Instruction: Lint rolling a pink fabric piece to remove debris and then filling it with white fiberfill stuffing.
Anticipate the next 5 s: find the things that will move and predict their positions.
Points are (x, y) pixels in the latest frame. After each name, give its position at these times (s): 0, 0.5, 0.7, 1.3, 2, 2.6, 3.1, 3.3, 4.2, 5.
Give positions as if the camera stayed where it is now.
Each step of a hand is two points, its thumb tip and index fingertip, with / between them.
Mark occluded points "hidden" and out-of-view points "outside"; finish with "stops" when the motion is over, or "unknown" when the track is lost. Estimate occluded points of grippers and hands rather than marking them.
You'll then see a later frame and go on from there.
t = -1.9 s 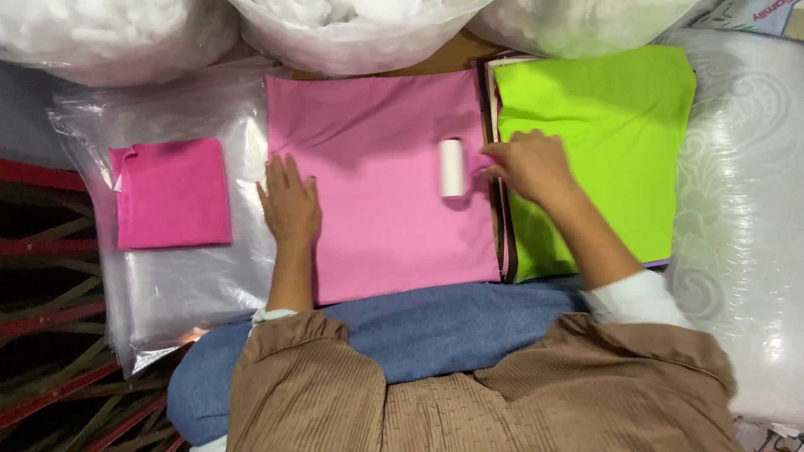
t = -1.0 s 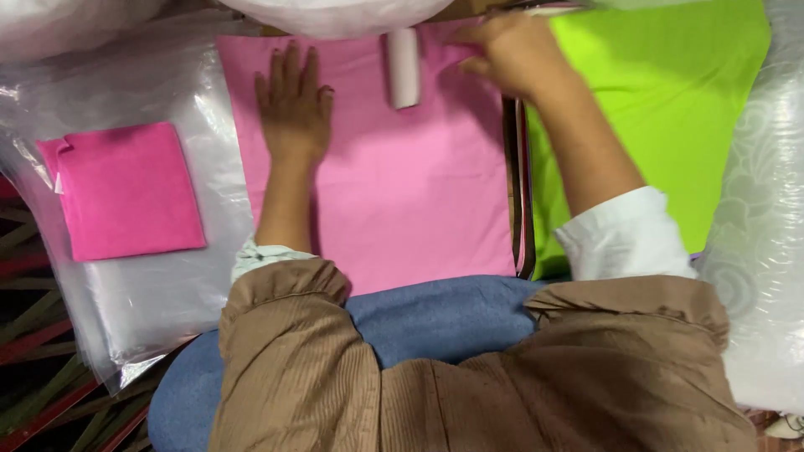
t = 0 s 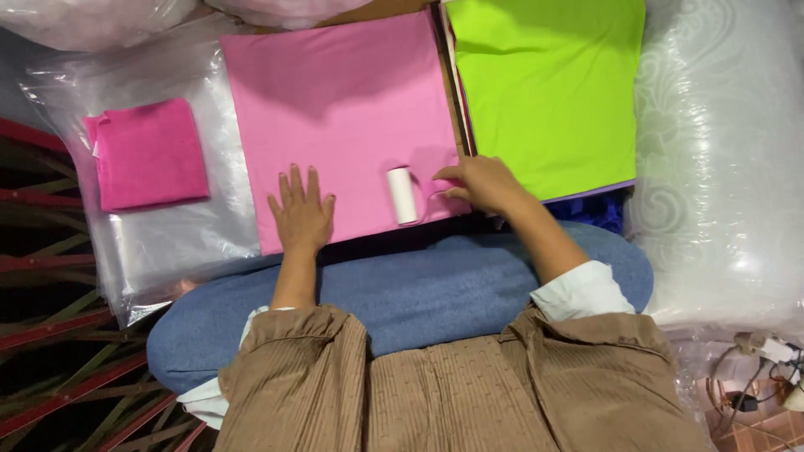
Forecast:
light pink fabric cover: (345, 132) (345, 132) (345, 132) (342, 149) (337, 142) (345, 137) (336, 107) (327, 112) (325, 113) (347, 111)
pink lint roller: (412, 195) (453, 74) (420, 36) outside outside (409, 29) stops
left hand: (332, 197)/(312, 171) (361, 182)/(346, 160) (381, 154)/(368, 132) (412, 35)/(415, 22) (383, 70)/(379, 32) (364, 232)/(369, 218) (282, 184)/(282, 167) (349, 156)/(348, 132) (398, 161)/(399, 157) (253, 150)/(252, 154)
right hand: (445, 195)/(436, 180) (478, 117)/(476, 96) (439, 97)/(440, 81) (463, 69)/(468, 55) (415, 62)/(431, 37) (444, 222)/(431, 201) (461, 136)/(452, 116) (435, 128)/(431, 116) (407, 160)/(402, 151) (500, 101)/(504, 91)

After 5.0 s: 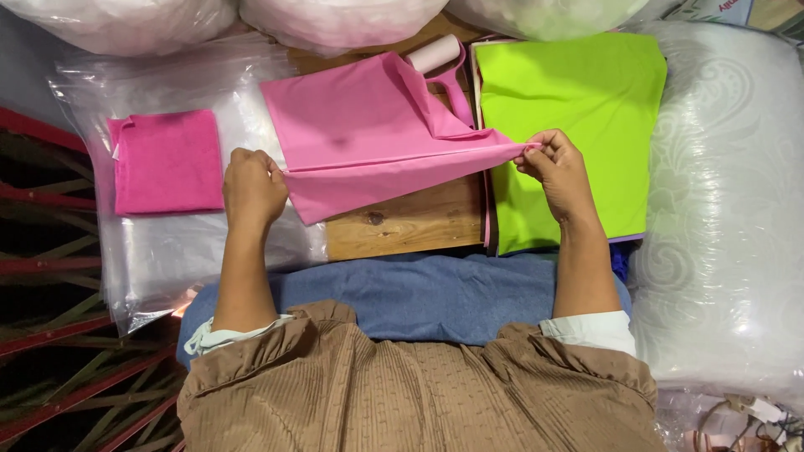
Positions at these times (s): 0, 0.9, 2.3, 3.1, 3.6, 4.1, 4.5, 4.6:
light pink fabric cover: (371, 141) (418, 208) (380, 169) (383, 152) (385, 155) (395, 150) (388, 158) (388, 160)
left hand: (275, 173)/(273, 177) (210, 180)/(204, 179) (289, 227)/(301, 216) (305, 200)/(300, 175) (323, 218)/(318, 190) (317, 184)/(324, 178) (296, 193)/(309, 182) (308, 194)/(309, 176)
right hand: (527, 153)/(531, 143) (648, 145)/(662, 140) (488, 207)/(480, 201) (513, 182)/(516, 174) (509, 168)/(509, 173) (519, 161)/(514, 147) (492, 168)/(495, 172) (501, 162)/(499, 171)

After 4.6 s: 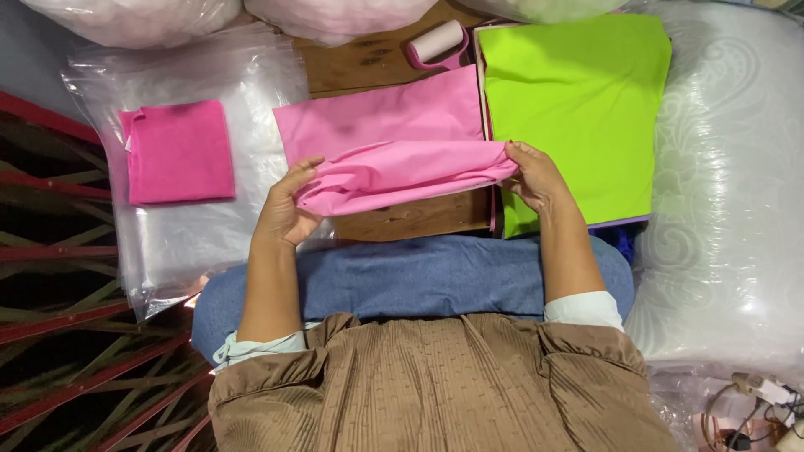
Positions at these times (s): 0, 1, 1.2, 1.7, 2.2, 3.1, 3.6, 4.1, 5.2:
light pink fabric cover: (394, 146) (403, 153) (400, 153) (401, 156) (401, 144) (402, 177) (394, 152) (396, 166) (413, 176)
left hand: (318, 180)/(318, 163) (301, 169)/(304, 170) (301, 166)/(299, 167) (322, 186)/(301, 170) (306, 181)/(305, 179) (297, 171)/(300, 166) (289, 163)/(281, 155) (316, 199)/(310, 195) (289, 161)/(295, 162)
right hand: (506, 146)/(503, 156) (515, 144)/(509, 150) (498, 173)/(505, 153) (490, 169)/(498, 158) (523, 135)/(521, 139) (498, 176)/(496, 156) (506, 133)/(499, 129) (490, 166)/(501, 156) (536, 132)/(509, 127)

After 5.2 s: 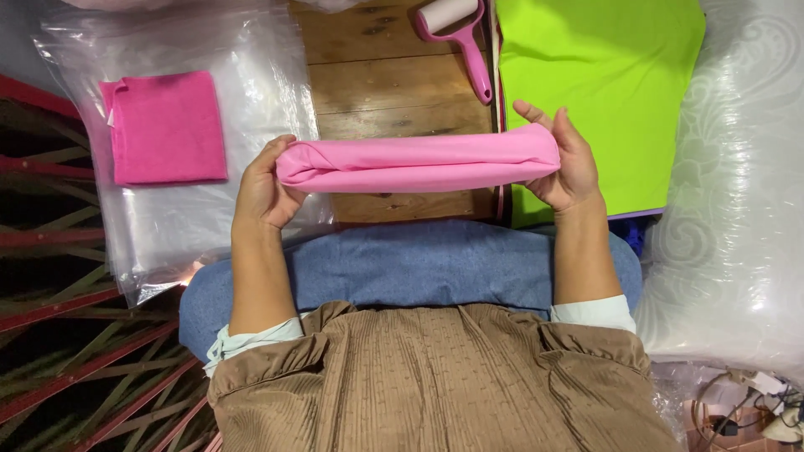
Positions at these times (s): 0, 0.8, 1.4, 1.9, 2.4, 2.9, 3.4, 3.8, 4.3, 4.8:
light pink fabric cover: (417, 162) (395, 122) (399, 154) (416, 162) (414, 160) (408, 151) (405, 157) (404, 159) (402, 160) (403, 151)
left hand: (283, 142)/(291, 143) (267, 146)/(263, 130) (314, 181)/(305, 166) (315, 159)/(311, 153) (310, 165)/(303, 147) (328, 191)/(326, 151) (339, 172)/(339, 158) (323, 169)/(328, 160) (330, 194)/(327, 152) (372, 157)/(372, 158)
right hand: (554, 118)/(524, 110) (523, 132)/(510, 119) (499, 147)/(501, 145) (515, 134)/(510, 129) (518, 157)/(534, 135) (493, 156)/(489, 128) (481, 159)/(479, 124) (489, 141)/(491, 121) (482, 173)/(477, 133) (435, 158)/(433, 147)

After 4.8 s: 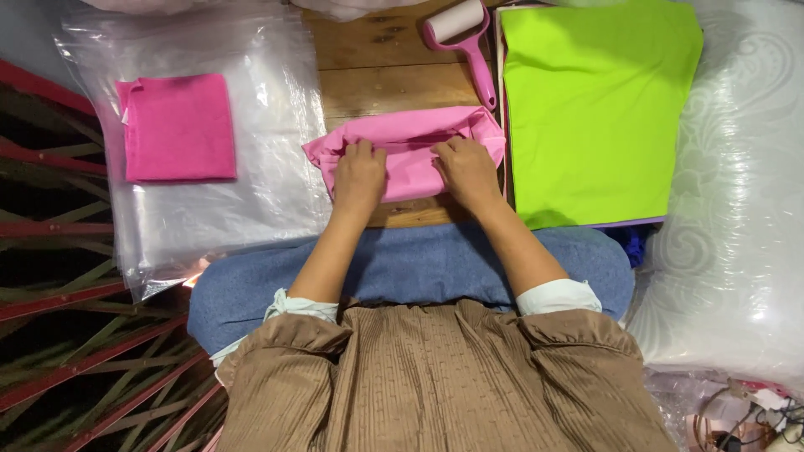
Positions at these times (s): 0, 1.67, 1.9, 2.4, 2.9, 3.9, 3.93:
left hand: (376, 156)/(376, 158) (491, 177)/(494, 151) (472, 62)/(473, 24) outside outside (394, 166)/(404, 155) (391, 165)/(400, 152)
right hand: (438, 159)/(436, 148) (509, 166)/(511, 137) (480, 84)/(481, 46) unknown

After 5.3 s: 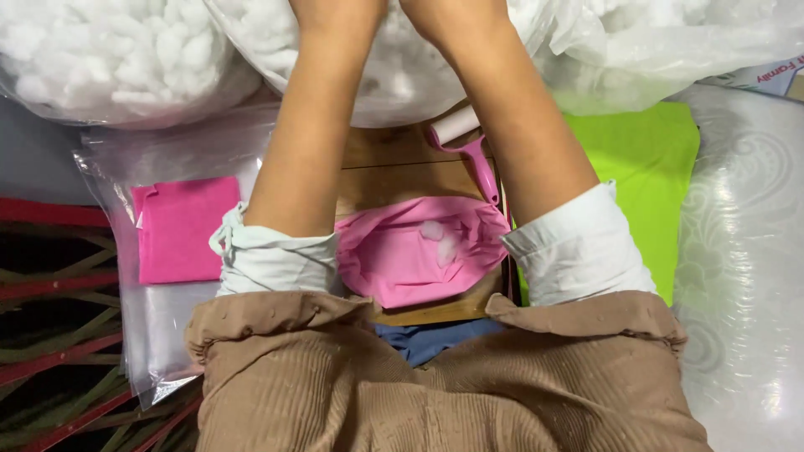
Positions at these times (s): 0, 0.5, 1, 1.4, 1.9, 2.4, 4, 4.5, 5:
larger white fiberfill clump: hidden hidden (422, 128) (421, 240) (419, 238) (426, 247) (417, 259) stops
left hand: (416, 46)/outside (379, 31)/(359, 2) (367, 101)/(364, 101) (404, 231)/(399, 219) (411, 247)/(414, 227) (408, 258)/(417, 239) (408, 149)/(397, 99) (407, 84)/(396, 58) (388, 113)/(386, 109)

